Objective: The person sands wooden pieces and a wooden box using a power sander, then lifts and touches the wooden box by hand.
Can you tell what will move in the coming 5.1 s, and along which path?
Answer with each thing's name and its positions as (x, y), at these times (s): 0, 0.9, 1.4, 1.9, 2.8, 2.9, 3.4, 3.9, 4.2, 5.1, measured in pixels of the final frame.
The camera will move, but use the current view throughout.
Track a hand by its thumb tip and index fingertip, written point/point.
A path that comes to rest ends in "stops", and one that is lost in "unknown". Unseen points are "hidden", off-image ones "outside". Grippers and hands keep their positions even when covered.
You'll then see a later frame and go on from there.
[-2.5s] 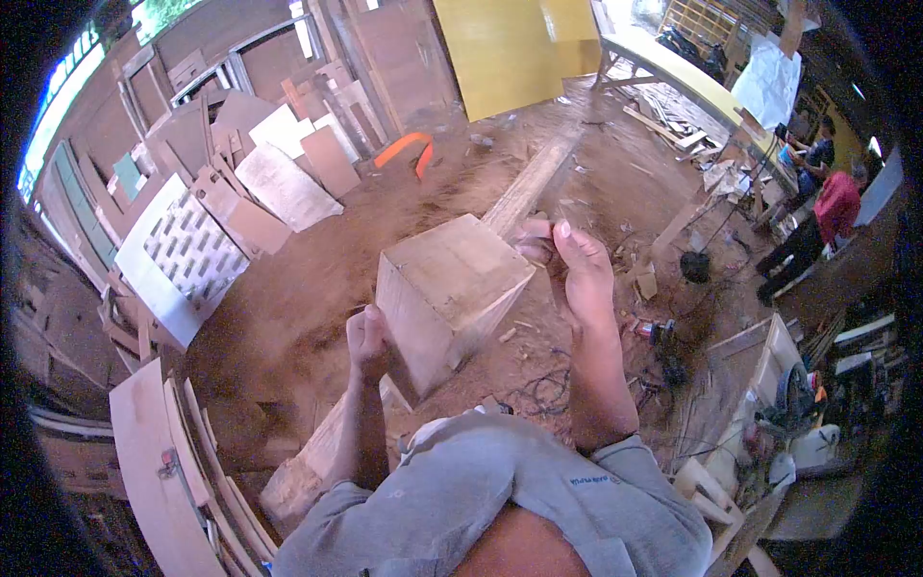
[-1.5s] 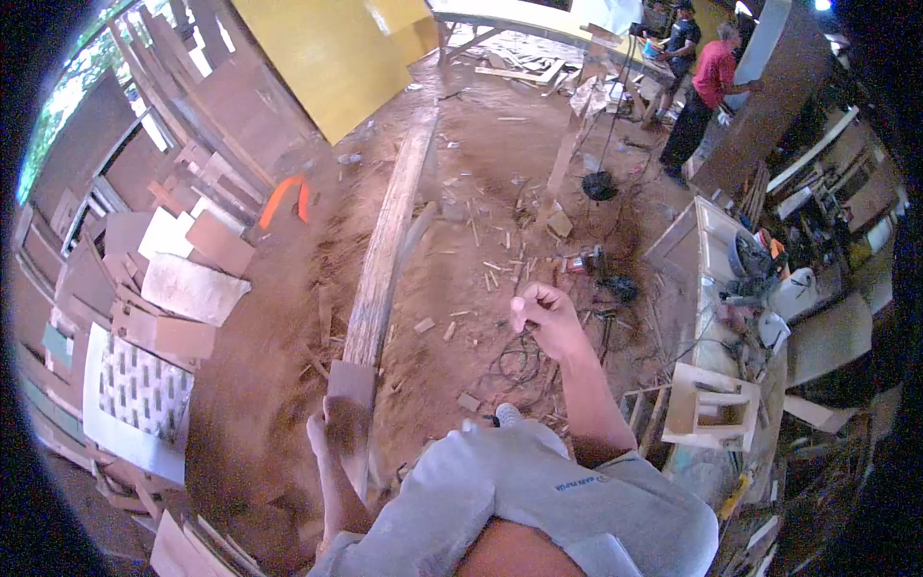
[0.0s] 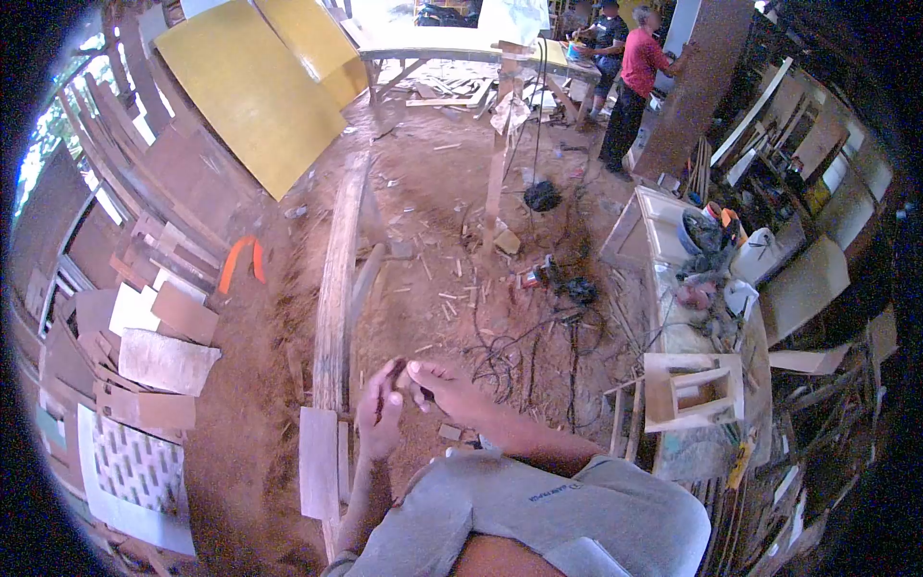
left hand: (396, 390)/(398, 371) (370, 383)/(390, 393) (360, 384)/(389, 401) (382, 372)/(407, 363) (351, 381)/(368, 380) (350, 373)/(363, 367) (404, 385)/(406, 393) (400, 388)/(409, 402) (395, 384)/(413, 392) (388, 385)/(392, 392)
right hand: (410, 365)/(399, 388) (403, 434)/(403, 433) (407, 436)/(406, 427) (428, 405)/(402, 403) (420, 437)/(409, 436) (414, 430)/(404, 427) (414, 384)/(414, 395) (422, 367)/(404, 392) (418, 363)/(400, 388) (416, 425)/(414, 412)

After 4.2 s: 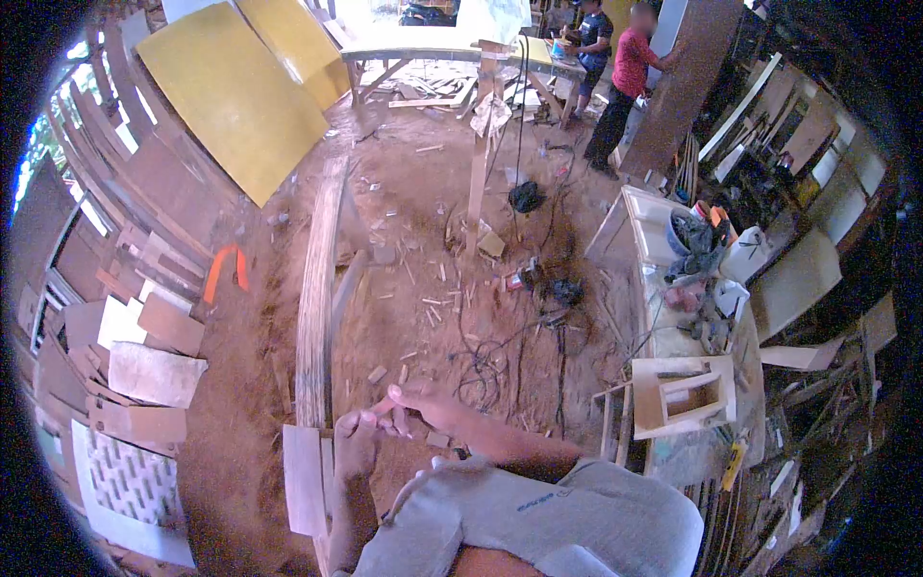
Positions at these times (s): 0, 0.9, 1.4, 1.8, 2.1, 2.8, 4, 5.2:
left hand: (368, 411)/(387, 418) (366, 405)/(370, 411) (343, 414)/(345, 415) (304, 462)/(277, 455) (321, 461)/(280, 457) (319, 468)/(285, 454) (320, 463)/(281, 448) (330, 477)/(285, 457)
right hand: (390, 390)/(373, 414) (395, 447)/(393, 433) (351, 409)/(362, 415) (331, 420)/(342, 427) (326, 425)/(341, 436) (338, 445)/(348, 447) (374, 438)/(382, 440) (439, 394)/(449, 394)

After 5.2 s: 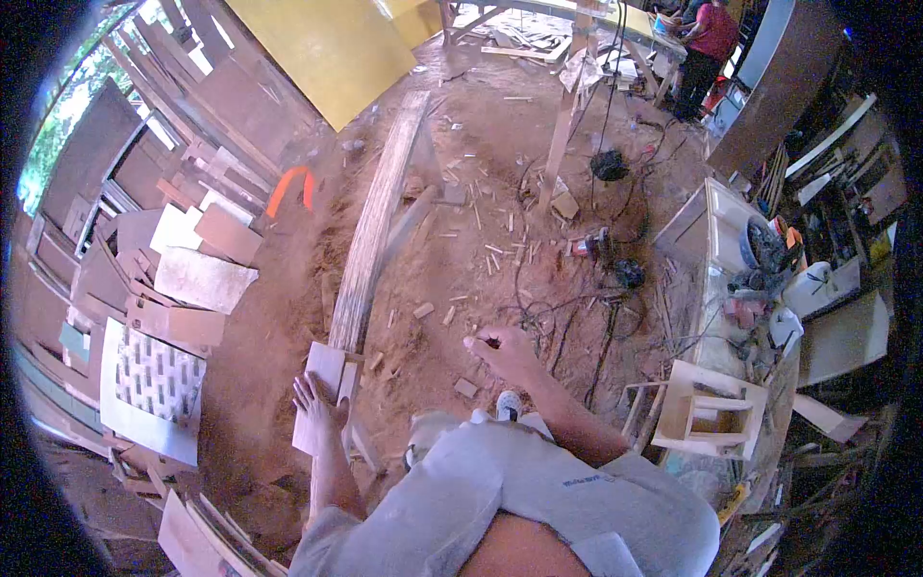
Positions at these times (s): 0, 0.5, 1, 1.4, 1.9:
left hand: (344, 402)/(305, 373) (335, 402)/(300, 378) (327, 411)/(294, 383) (329, 426)/(297, 392) (347, 460)/(317, 427)
right hand: (469, 342)/(480, 345) (419, 381)/(430, 382) (401, 454)/(403, 455) (429, 507)/(430, 508) outside

